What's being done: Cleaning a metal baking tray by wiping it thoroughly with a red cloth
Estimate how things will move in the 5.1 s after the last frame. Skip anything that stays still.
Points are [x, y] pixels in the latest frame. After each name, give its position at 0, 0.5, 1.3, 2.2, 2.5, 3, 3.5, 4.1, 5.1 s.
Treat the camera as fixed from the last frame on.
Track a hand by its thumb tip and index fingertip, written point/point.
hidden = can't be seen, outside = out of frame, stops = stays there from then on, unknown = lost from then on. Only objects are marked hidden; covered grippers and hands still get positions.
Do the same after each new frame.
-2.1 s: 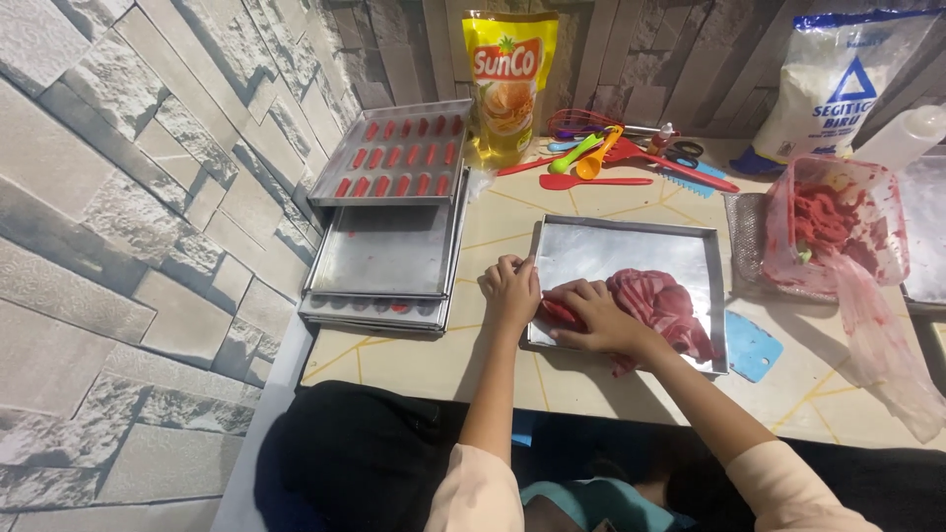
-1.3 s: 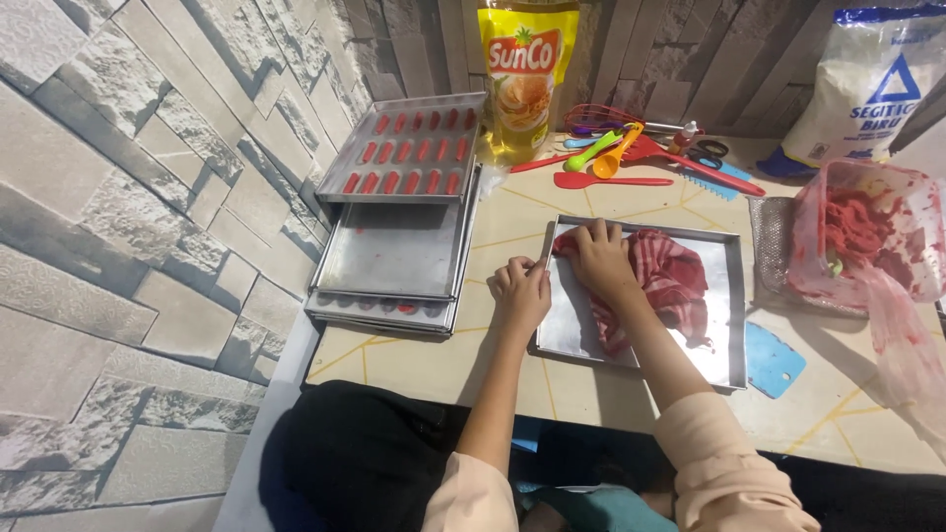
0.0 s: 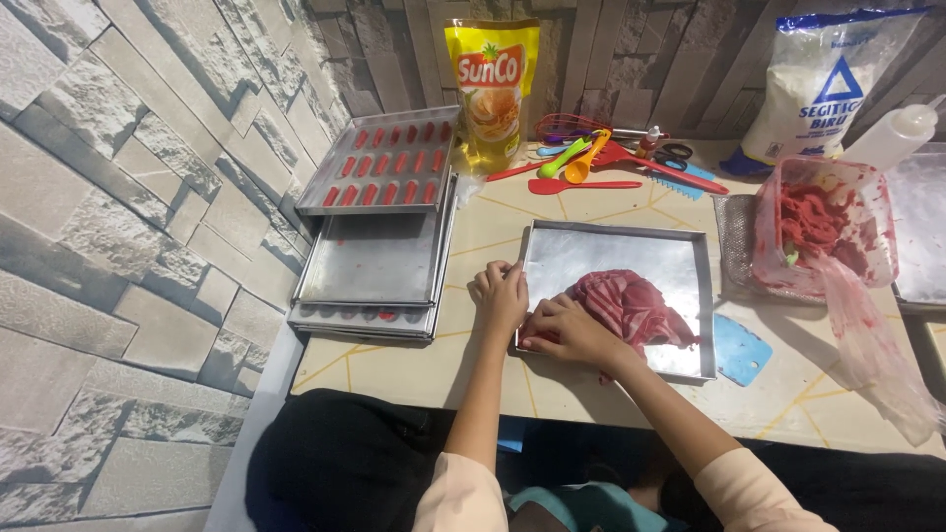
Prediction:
square metal baking tray: [615, 297] [618, 296] [616, 295] [616, 292] [616, 293] [615, 292] [617, 292] [615, 284] [615, 276]
red striped cloth: [625, 312] [632, 310] [655, 301] [630, 288] [633, 307] [640, 271] [641, 263] [636, 280] [631, 246]
left hand: [524, 279]/[522, 267] [525, 278]/[523, 267] [527, 277]/[525, 266] [524, 275]/[523, 264] [525, 276]/[523, 265] [524, 276]/[523, 266] [530, 249]/[524, 242] [530, 237]/[526, 227] [526, 240]/[523, 226]
right hand: [525, 345]/[527, 341] [535, 348]/[536, 344] [556, 319]/[558, 307] [534, 304]/[538, 292] [541, 339]/[542, 329] [538, 270]/[541, 261] [541, 249]/[546, 240] [542, 301]/[545, 290] [545, 224]/[551, 214]

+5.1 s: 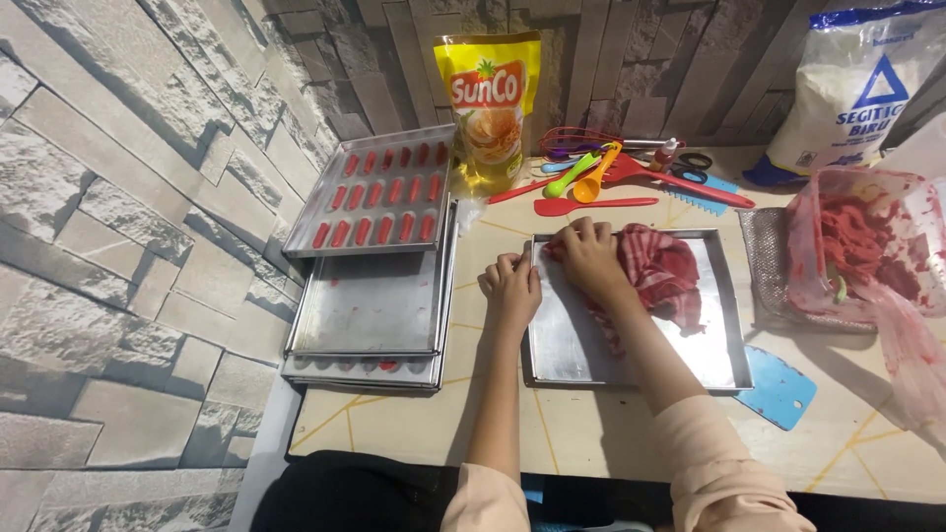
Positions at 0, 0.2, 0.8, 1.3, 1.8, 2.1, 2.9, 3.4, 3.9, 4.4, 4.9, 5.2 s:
red striped cloth: [650, 275] [688, 280] [678, 311] [663, 307] [689, 281] [685, 287] [697, 290] [675, 295] [678, 334] [677, 293] [666, 337] [674, 332]
right hand: [554, 252]/[561, 242] [591, 249]/[597, 239] [575, 322]/[580, 305] [552, 310]/[559, 292] [585, 255]/[595, 240] [584, 276]/[595, 262] [593, 285]/[600, 271] [570, 286]/[583, 274] [581, 365]/[588, 346] [572, 260]/[585, 247] [573, 377]/[574, 359] [576, 355]/[580, 336]

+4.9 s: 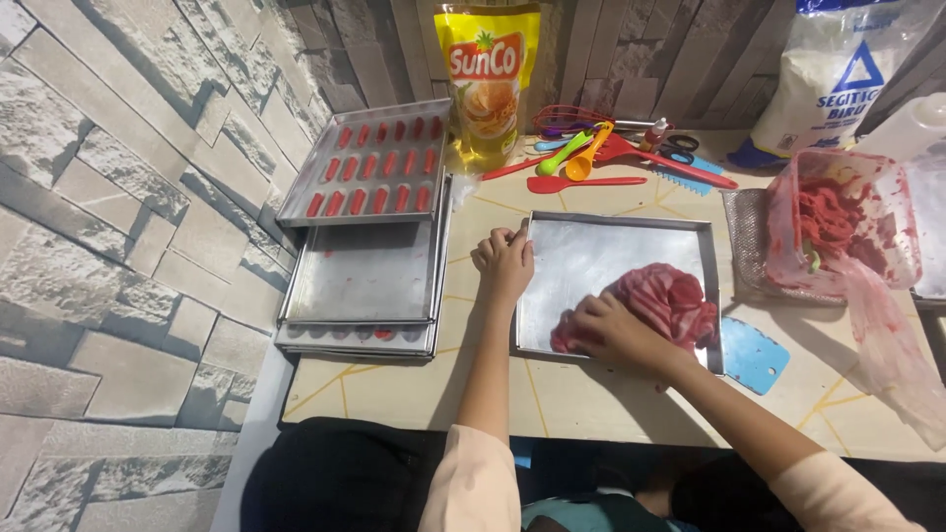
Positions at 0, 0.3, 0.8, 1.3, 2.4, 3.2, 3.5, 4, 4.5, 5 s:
red striped cloth: [656, 307] [664, 303] [647, 264] [644, 295] [640, 269] [651, 291] [642, 261] [642, 285] [689, 307] [801, 349]
left hand: [530, 246]/[525, 234] [530, 246]/[526, 230] [529, 248]/[527, 235] [531, 246]/[528, 234] [531, 246]/[529, 234] [530, 247]/[528, 234] [530, 247]/[527, 235] [530, 246]/[528, 234] [531, 247]/[529, 235] [493, 258]/[525, 233]
right hand: [567, 346]/[568, 329] [570, 326]/[573, 308] [547, 240]/[555, 228] [549, 314]/[547, 298] [541, 264]/[546, 250] [549, 314]/[554, 296] [539, 247]/[546, 232] [539, 308]/[544, 296] [609, 351]/[606, 341] [820, 287]/[797, 273]

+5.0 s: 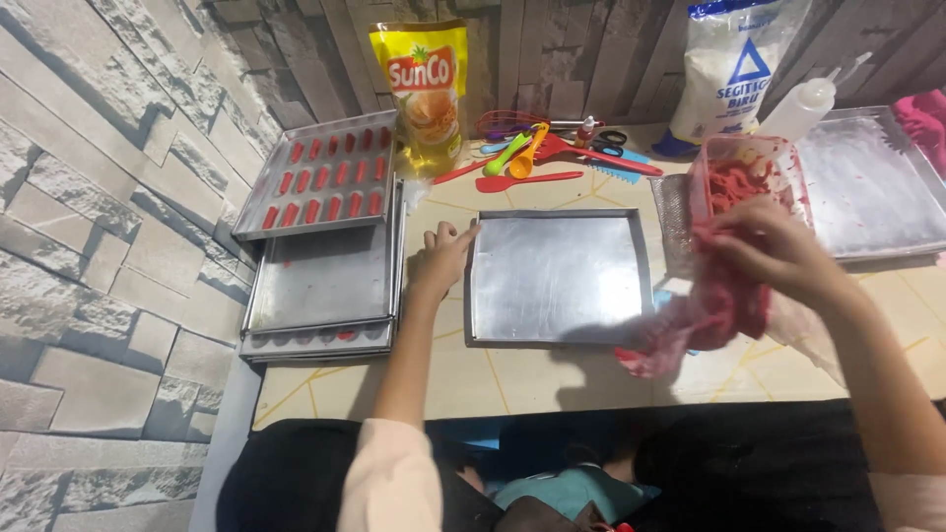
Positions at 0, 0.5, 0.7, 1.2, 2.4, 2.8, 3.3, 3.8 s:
red striped cloth: [709, 303] [756, 344] [758, 352] [741, 352] [583, 297] [580, 286] [579, 292] [750, 370]
left hand: [448, 252]/[476, 228] [467, 298]/[473, 273] [474, 308]/[469, 282] [555, 330]/[547, 315] [483, 281]/[485, 264] [484, 284]/[485, 271] [484, 279]/[486, 265] [468, 263]/[477, 252]
right hand: [718, 248]/[702, 238] [799, 277]/[788, 267] [798, 284]/[788, 277] [770, 285]/[757, 275] [495, 283]/[494, 269] [509, 247]/[509, 233] [537, 231]/[544, 217] [703, 312]/[680, 301]

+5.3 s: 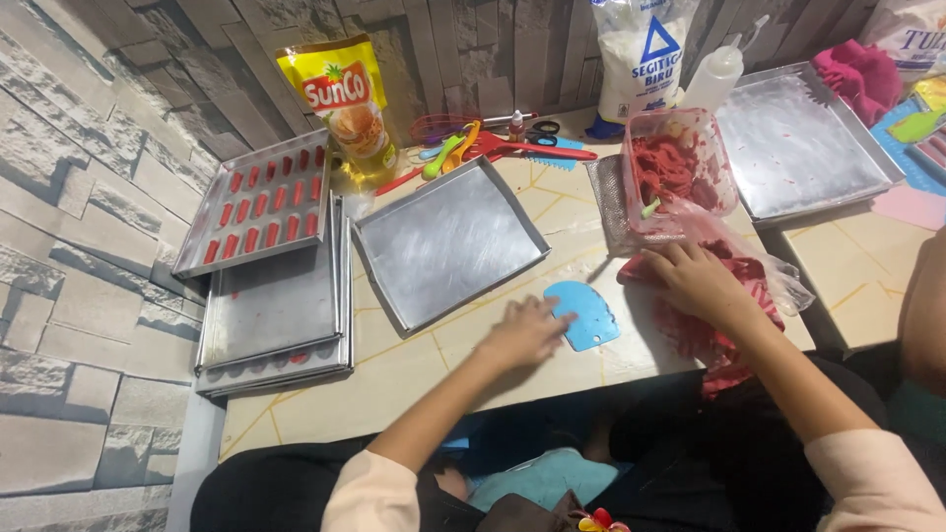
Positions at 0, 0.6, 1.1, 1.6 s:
red striped cloth: [715, 312] [665, 308] [675, 308] [692, 321]
right hand: [653, 294]/[643, 256] [570, 293]/[562, 288] [579, 271]/[576, 262] [609, 298]/[585, 283]

